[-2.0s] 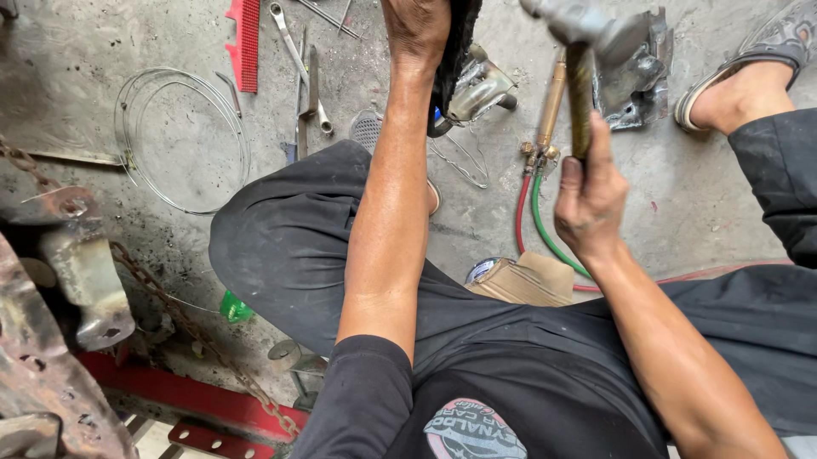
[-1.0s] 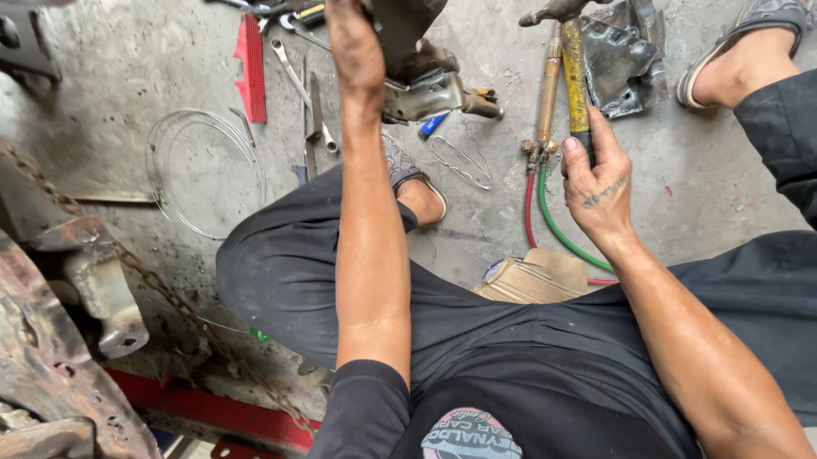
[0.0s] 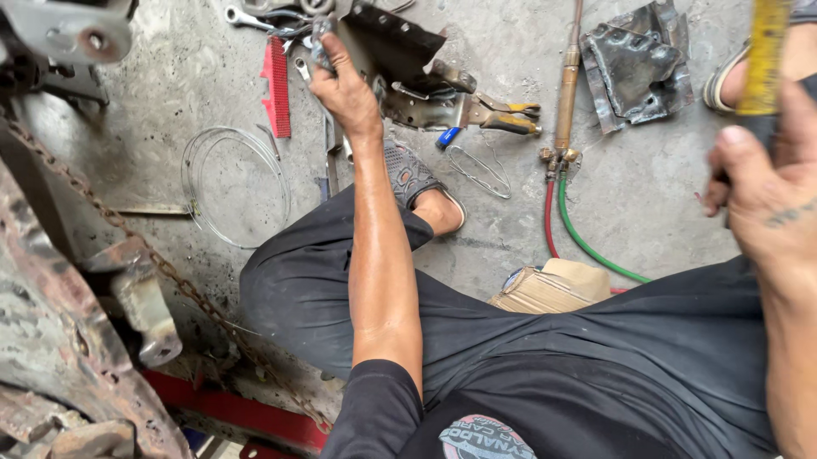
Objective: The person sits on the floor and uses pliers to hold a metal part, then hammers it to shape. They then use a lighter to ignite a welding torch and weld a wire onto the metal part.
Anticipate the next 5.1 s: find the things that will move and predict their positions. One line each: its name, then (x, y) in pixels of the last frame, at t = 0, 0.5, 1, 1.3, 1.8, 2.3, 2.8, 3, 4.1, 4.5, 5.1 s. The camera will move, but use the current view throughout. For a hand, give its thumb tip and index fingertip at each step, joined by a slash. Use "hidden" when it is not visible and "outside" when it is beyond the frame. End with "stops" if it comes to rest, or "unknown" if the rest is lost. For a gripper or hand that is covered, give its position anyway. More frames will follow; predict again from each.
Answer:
yellow-handled hammer: (763, 64) (732, 49) (712, 81) (705, 149) (665, 187) stops
bent sheet-metal bracket: (406, 66) (383, 55) (422, 10) (432, 20) (445, 48) (453, 45) stops
yellow and black locking pliers: (504, 117) (540, 41) outside outside outside outside stops
brass welding torch: (566, 102) (566, 102) (566, 102) (566, 102) (566, 102) (565, 102) (572, 121) (597, 142) (644, 95) (689, 52) (645, 58)
blue lighter: (448, 136) (448, 136) (448, 136) (448, 136) (448, 136) (448, 136) (467, 128) (490, 119) (581, 129) (618, 174) (601, 161)
left hand: (324, 39)/(354, 74) (302, 58)/(330, 68) (367, 22)/(390, 26) (385, 22)/(402, 37) (407, 58)/(416, 64) (459, 143)/(453, 129) (475, 142)/(462, 130) (497, 127)/(489, 114) (628, 92)/(635, 85) (667, 142)/(657, 141) (638, 141)/(635, 144)
right hand: (714, 130)/(729, 85) (700, 124)/(709, 83) (692, 141)/(702, 114) (688, 178)/(692, 175) (657, 186)/(667, 156) (548, 172)/(578, 144) (571, 198)/(572, 184) (601, 218)/(595, 201) (661, 208)/(657, 121) (670, 170)/(726, 66) (644, 170)/(674, 73)

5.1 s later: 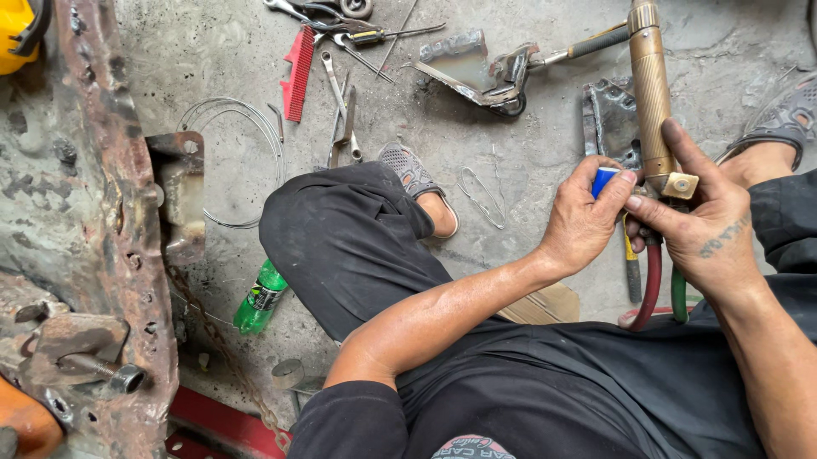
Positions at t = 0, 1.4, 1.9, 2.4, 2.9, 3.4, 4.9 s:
bent sheet-metal bracket: (472, 73) (472, 73) (472, 73) (472, 73) (472, 73) (472, 73) (492, 88)
brass welding torch: (652, 99) (594, 148) (592, 148) (586, 154) (586, 158) (613, 138) (669, 90)
blue lighter: (603, 181) (441, 42) (438, 29) (434, 37) (434, 37) (518, 120) (521, 200)
left hand: (630, 175)/(625, 179) (435, 20)/(447, 11) (435, 24)/outside (417, 4)/(451, 35) (420, 6)/(451, 36) (538, 125)/(527, 126) (460, 108)/(461, 117)
right hand: (632, 200)/(667, 124) (637, 250)/(627, 177) (634, 251)/(625, 181) (631, 255)/(627, 188) (633, 257)/(622, 189) (637, 239)/(641, 169) (705, 174)/(684, 169)

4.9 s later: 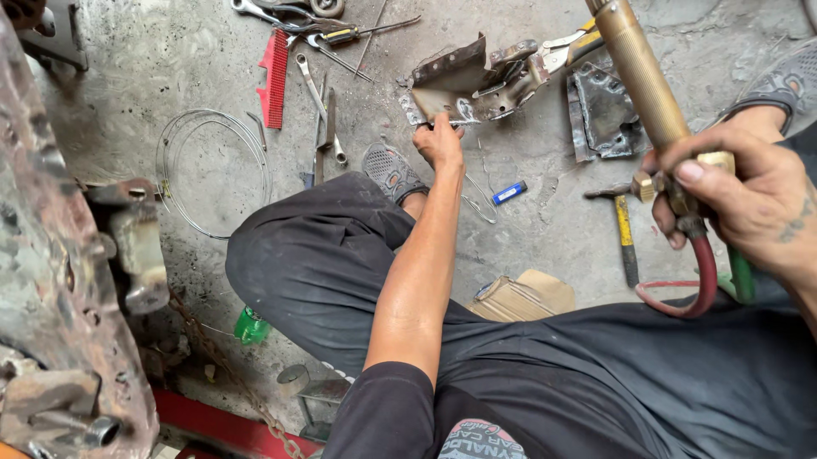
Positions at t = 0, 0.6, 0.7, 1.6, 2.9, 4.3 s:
yellow and black locking pliers: (572, 45) (567, 30) (568, 29) (567, 21) stops
brass welding torch: (645, 83) (696, 83) (699, 87) (736, 119) (737, 78) (734, 74)
bent filler wire: (477, 198) (477, 198) (477, 198) (477, 198) (510, 149) (466, 109)
left hand: (441, 105)/(443, 114) (431, 118)/(441, 125) (433, 119)/(441, 122) (496, 177)/(483, 188) (498, 159)/(494, 153) (437, 89)/(437, 91)
right hand: (686, 168)/(665, 162) (720, 129)/(722, 59) (725, 133)/(728, 59) (751, 162)/(716, 166) (753, 132)/(771, 63) (752, 140)/(765, 60)

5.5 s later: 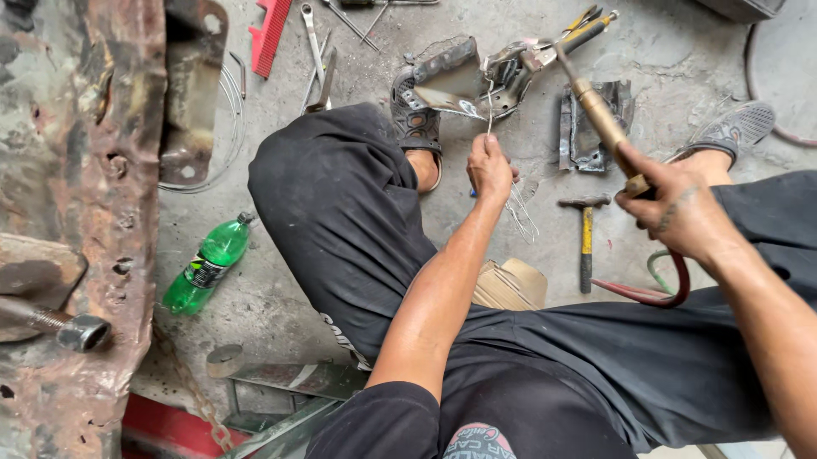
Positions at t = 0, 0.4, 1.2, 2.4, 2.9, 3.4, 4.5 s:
brass welding torch: (604, 124) (582, 119) (581, 111) (579, 111) (578, 113) hidden (575, 113)
right hand: (622, 205)/(621, 147) (607, 187)/(601, 133) (607, 178)/(602, 125) (598, 166)/(603, 130) (604, 180)/(597, 129) unknown

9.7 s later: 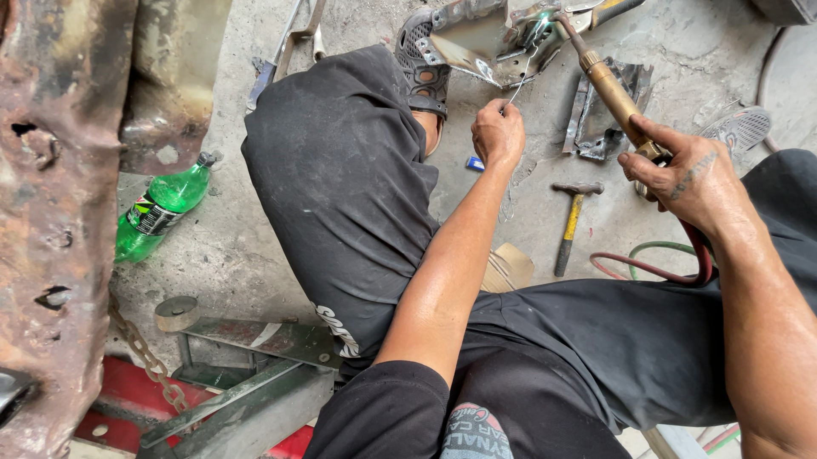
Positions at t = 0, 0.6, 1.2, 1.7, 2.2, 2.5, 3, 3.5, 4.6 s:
bent filler wire: (508, 142) (508, 141) (508, 141) (508, 141) (508, 141) (541, 145) (608, 182) (608, 184) (541, 137)
left hand: (509, 105)/(511, 102) (508, 107)/(513, 105) (509, 107)/(512, 104) (508, 107)/(511, 105) (508, 107)/(511, 107) (551, 123)/(546, 124) (624, 159)/(637, 163) (624, 160)/(638, 163) (530, 100)/(534, 96)

